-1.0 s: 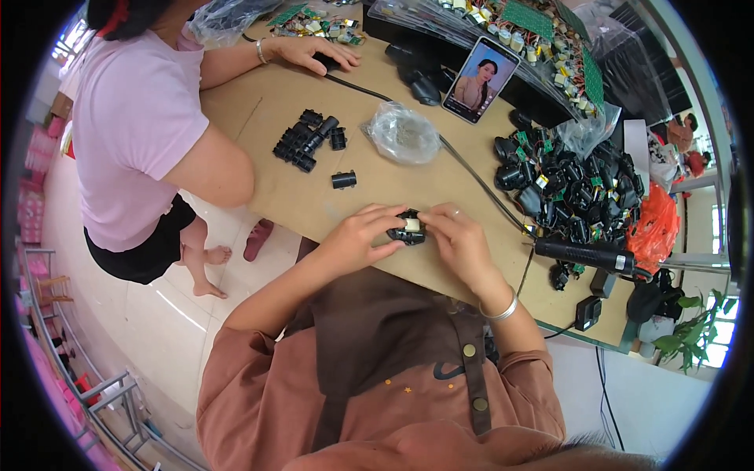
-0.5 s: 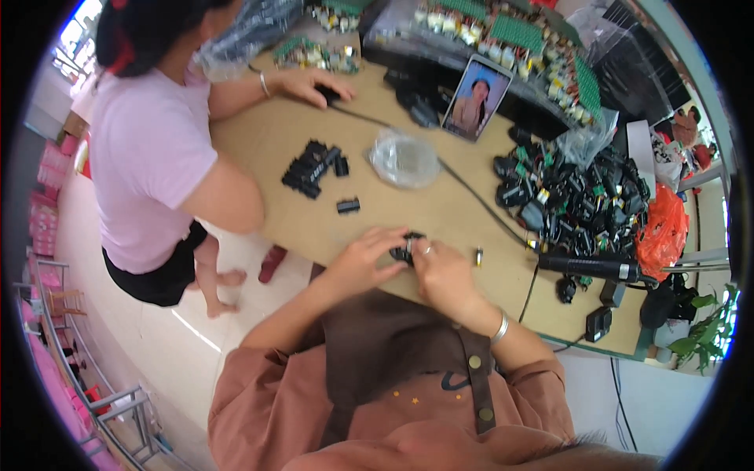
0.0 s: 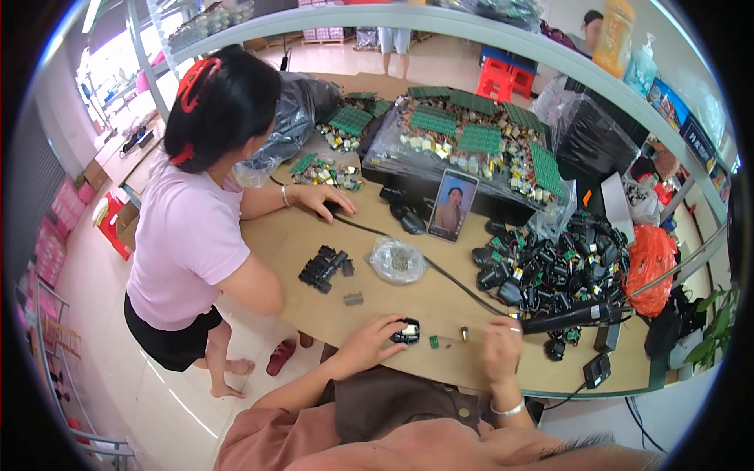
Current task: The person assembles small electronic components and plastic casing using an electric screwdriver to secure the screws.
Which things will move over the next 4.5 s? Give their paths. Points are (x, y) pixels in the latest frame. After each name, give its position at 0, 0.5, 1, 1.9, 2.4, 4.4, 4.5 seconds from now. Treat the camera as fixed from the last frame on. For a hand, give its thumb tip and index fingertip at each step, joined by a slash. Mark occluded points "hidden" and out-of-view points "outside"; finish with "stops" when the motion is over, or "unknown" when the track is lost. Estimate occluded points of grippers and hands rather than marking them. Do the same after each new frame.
black electric screwdriver: (568, 319) (570, 313) (569, 300) (538, 301) (537, 307) (522, 311) (526, 309)
small black plastic cover: (353, 299) (353, 299) (353, 299) (355, 300) (370, 317) (421, 323) (421, 323)
left hand: (404, 347)/(404, 326) (405, 348)/(405, 328) (393, 339)/(392, 323) (354, 307)/(354, 287) (366, 325)/(368, 313) (395, 264)/(393, 261) (395, 263)/(393, 260)
right hand: (490, 330)/(490, 332) (563, 318)/(578, 315) (563, 294)/(574, 276) (537, 301)/(547, 263) (531, 311)/(539, 273) (511, 321)/(517, 285) (515, 318)/(522, 283)

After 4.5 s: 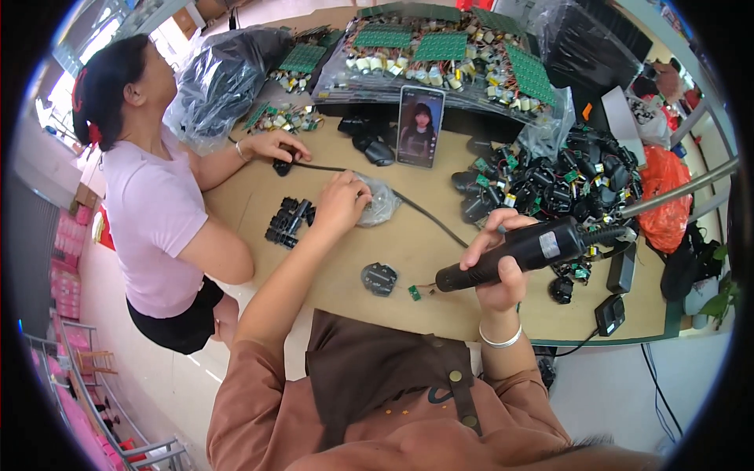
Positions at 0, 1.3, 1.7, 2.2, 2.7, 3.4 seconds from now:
black electric screwdriver: (514, 256) (520, 290) (497, 291) (433, 259) (425, 255) (419, 259)
left hand: (367, 200)/(365, 197) (424, 274)/(430, 276) (409, 269)/(420, 266) (392, 301)/(380, 275) stops
right hand: (500, 267)/(509, 218) (535, 312)/(554, 248) (528, 320)/(552, 241) (410, 263)/(446, 208) (403, 262)/(434, 214) (396, 263)/(424, 229)

